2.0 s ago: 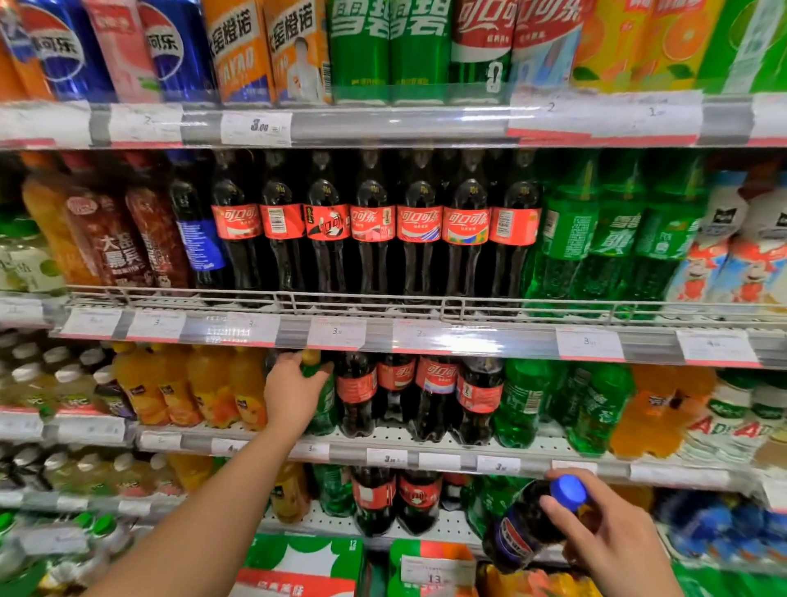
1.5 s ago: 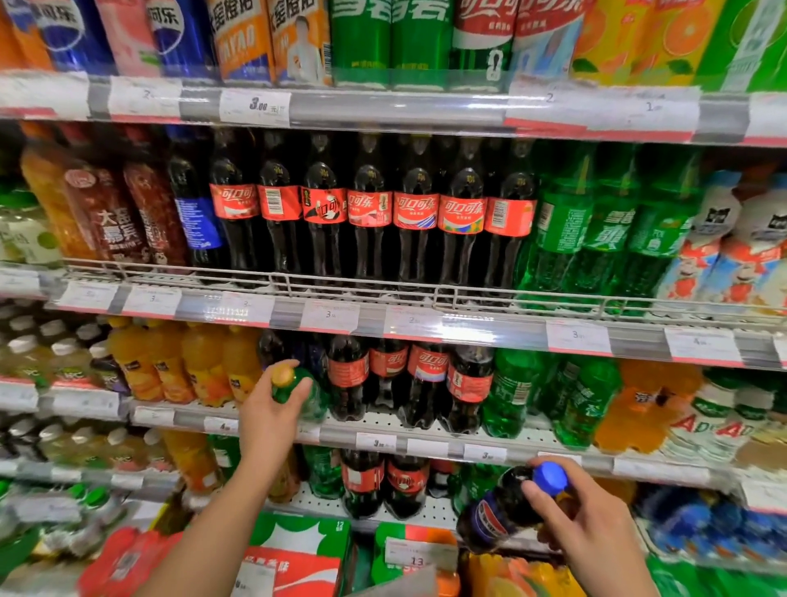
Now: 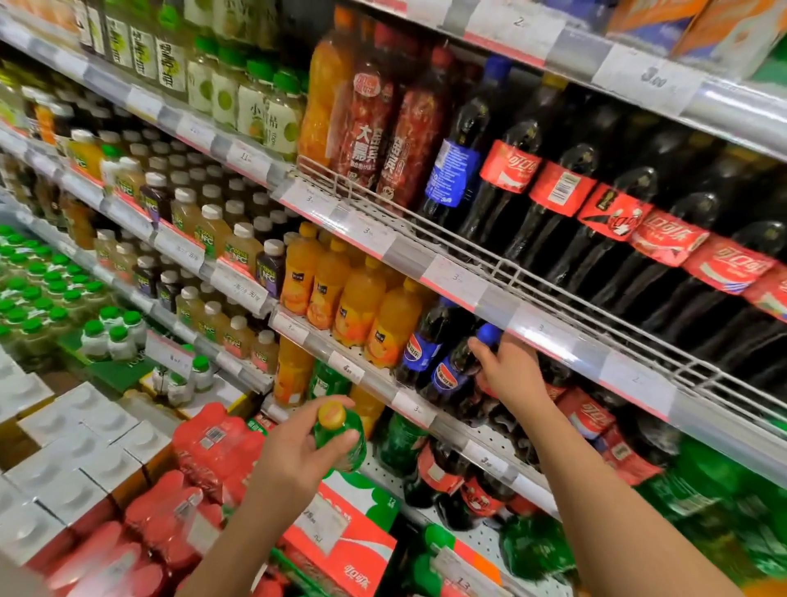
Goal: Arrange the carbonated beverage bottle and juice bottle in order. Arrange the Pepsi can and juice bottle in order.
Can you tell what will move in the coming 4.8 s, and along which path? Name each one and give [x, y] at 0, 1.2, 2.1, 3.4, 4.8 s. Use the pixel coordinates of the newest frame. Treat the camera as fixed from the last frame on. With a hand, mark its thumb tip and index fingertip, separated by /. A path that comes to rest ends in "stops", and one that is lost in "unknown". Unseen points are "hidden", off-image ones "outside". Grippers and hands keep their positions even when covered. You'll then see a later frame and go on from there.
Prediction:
green Sprite bottle with yellow cap: [339, 437] [555, 550] [783, 591] [729, 535] hidden
left hand: [351, 429]/[352, 408] [596, 526]/[578, 516] [651, 483]/[695, 421] [652, 485]/[695, 423] outside
right hand: [474, 339]/[492, 365] [520, 564]/[546, 513] [754, 590]/outside [735, 516]/[773, 512] outside

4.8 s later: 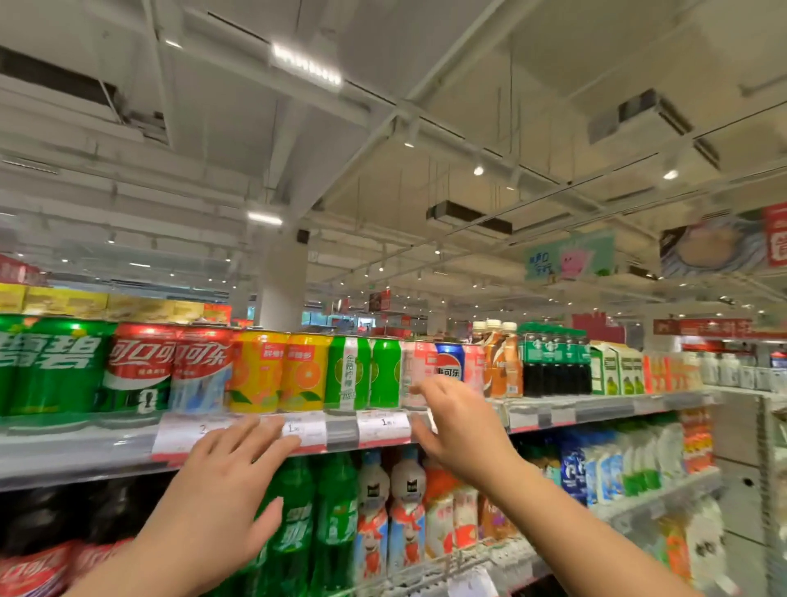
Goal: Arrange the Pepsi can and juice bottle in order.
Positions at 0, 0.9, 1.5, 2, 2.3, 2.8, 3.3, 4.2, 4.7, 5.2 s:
blue Pepsi can: [449, 366] [453, 370] [444, 382] [355, 455] [269, 455] outside outside outside outside outside
left hand: [273, 516]/[285, 459] [288, 528]/[292, 457] [291, 525]/[295, 454] [238, 518]/[254, 472] [60, 557]/[93, 502] outside outside outside outside unknown
right hand: [411, 414]/[411, 387] [442, 372]/[463, 352] [437, 390]/[462, 338] [340, 472]/[356, 387] [240, 483]/[263, 391] outside outside outside outside outside

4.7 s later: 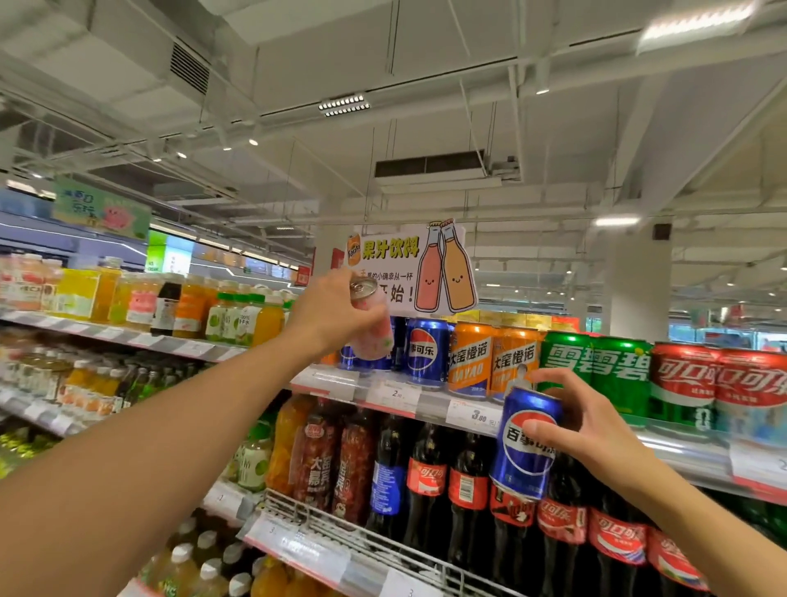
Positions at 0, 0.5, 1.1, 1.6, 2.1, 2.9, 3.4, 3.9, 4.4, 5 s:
blue Pepsi can: [526, 443] [385, 316] [389, 340] stops
pink peach drink can: [370, 320] [294, 417] [209, 463] [241, 468] [309, 463] outside outside outside outside outside
left hand: [389, 307]/[370, 291] [310, 404]/[300, 380] [229, 449]/[221, 424] [259, 452]/[253, 426] [330, 448]/[316, 425] outside outside outside outside outside
right hand: [525, 430]/[528, 379] [378, 308]/[389, 277] [377, 326]/[397, 311] [391, 335]/[404, 310] [402, 337]/[418, 308] outside outside outside outside outside

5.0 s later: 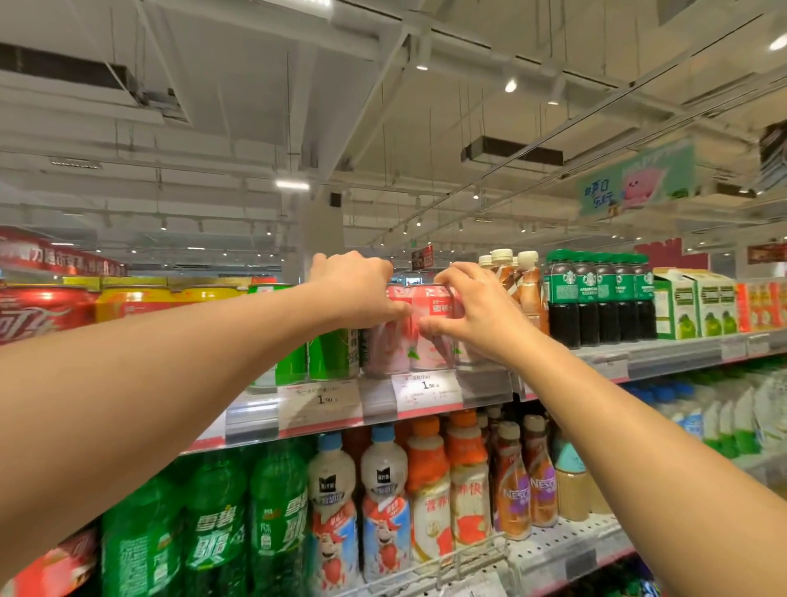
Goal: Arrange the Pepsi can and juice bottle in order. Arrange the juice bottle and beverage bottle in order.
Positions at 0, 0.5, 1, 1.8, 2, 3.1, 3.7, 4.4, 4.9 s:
left hand: [415, 304]/[383, 288] [412, 307]/[391, 283] [411, 308]/[391, 290] [410, 308]/[385, 282] [409, 322]/[394, 290] unknown
right hand: [414, 323]/[435, 282] [459, 286]/[466, 270] [453, 323]/[473, 296] [467, 354]/[482, 305] [480, 357]/[493, 311] outside outside outside outside

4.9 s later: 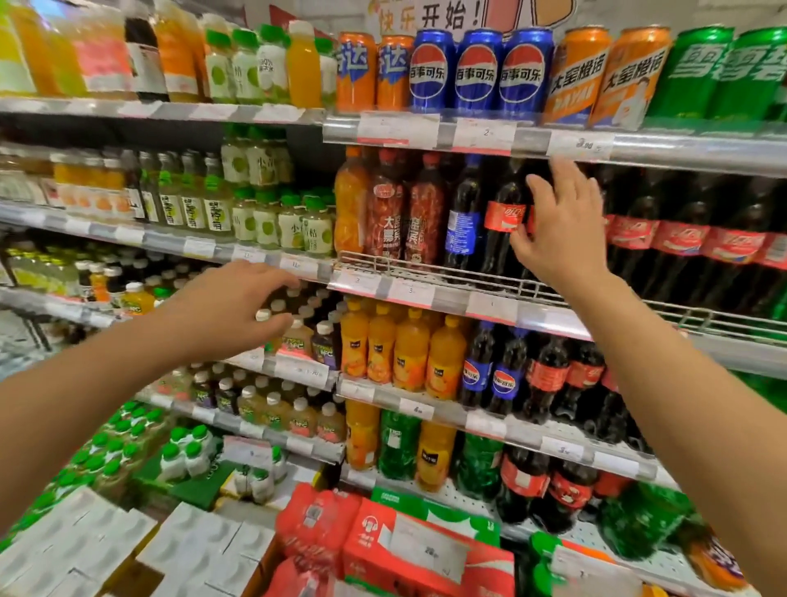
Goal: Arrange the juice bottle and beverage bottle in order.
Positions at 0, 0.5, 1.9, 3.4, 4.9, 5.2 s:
orange NFC juice bottle with white cap: [304, 66] [304, 66] [294, 65] [168, 294] [157, 300] [160, 307]
white coconut water bottle with green cap: hidden hidden hidden [131, 286] [35, 307] [42, 311]
left hand: [297, 317]/[303, 279] [238, 259]/[252, 208] [242, 173]/[240, 117] [145, 298]/[150, 277] [55, 322]/[55, 308] [60, 325]/[62, 312]
right hand: [522, 230]/[538, 181] [369, 169]/[376, 121] [280, 74]/[318, 58] [144, 288]/[189, 278] [148, 300]/[168, 289] [151, 309]/[168, 295]

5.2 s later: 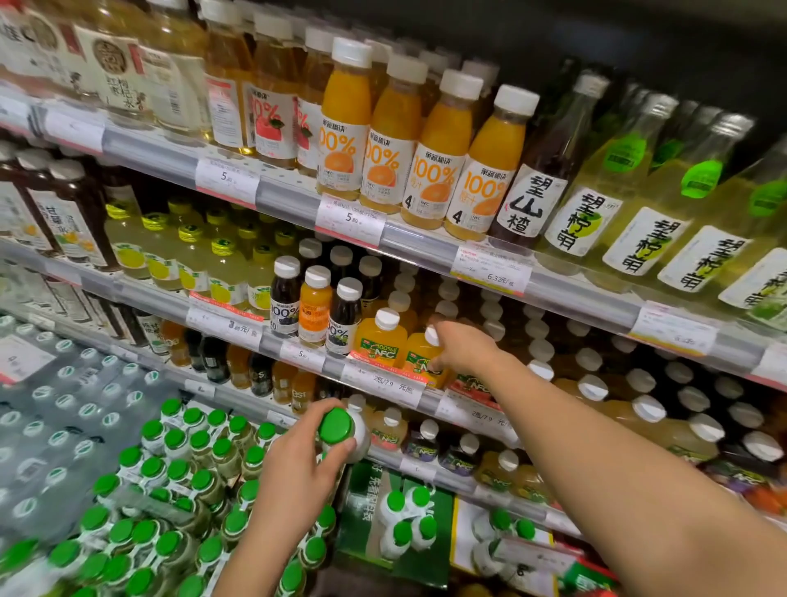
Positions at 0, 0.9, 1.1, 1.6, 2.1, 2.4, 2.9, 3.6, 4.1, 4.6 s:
white coconut water bottle with green cap: [344, 432] [346, 446] [354, 442] [488, 475] [651, 515] [704, 528] outside outside outside outside
left hand: [354, 442]/[344, 409] [355, 454]/[350, 419] [363, 445]/[353, 410] [494, 459]/[471, 422] [582, 426]/[564, 389] [543, 419]/[545, 368] [739, 446]/[773, 395] outside outside outside
right hand: [428, 367]/[434, 334] [383, 334]/[375, 315] [389, 342]/[386, 299] [463, 510]/[467, 444] [614, 532]/[632, 488] [662, 546]/[688, 506] outside outside outside outside

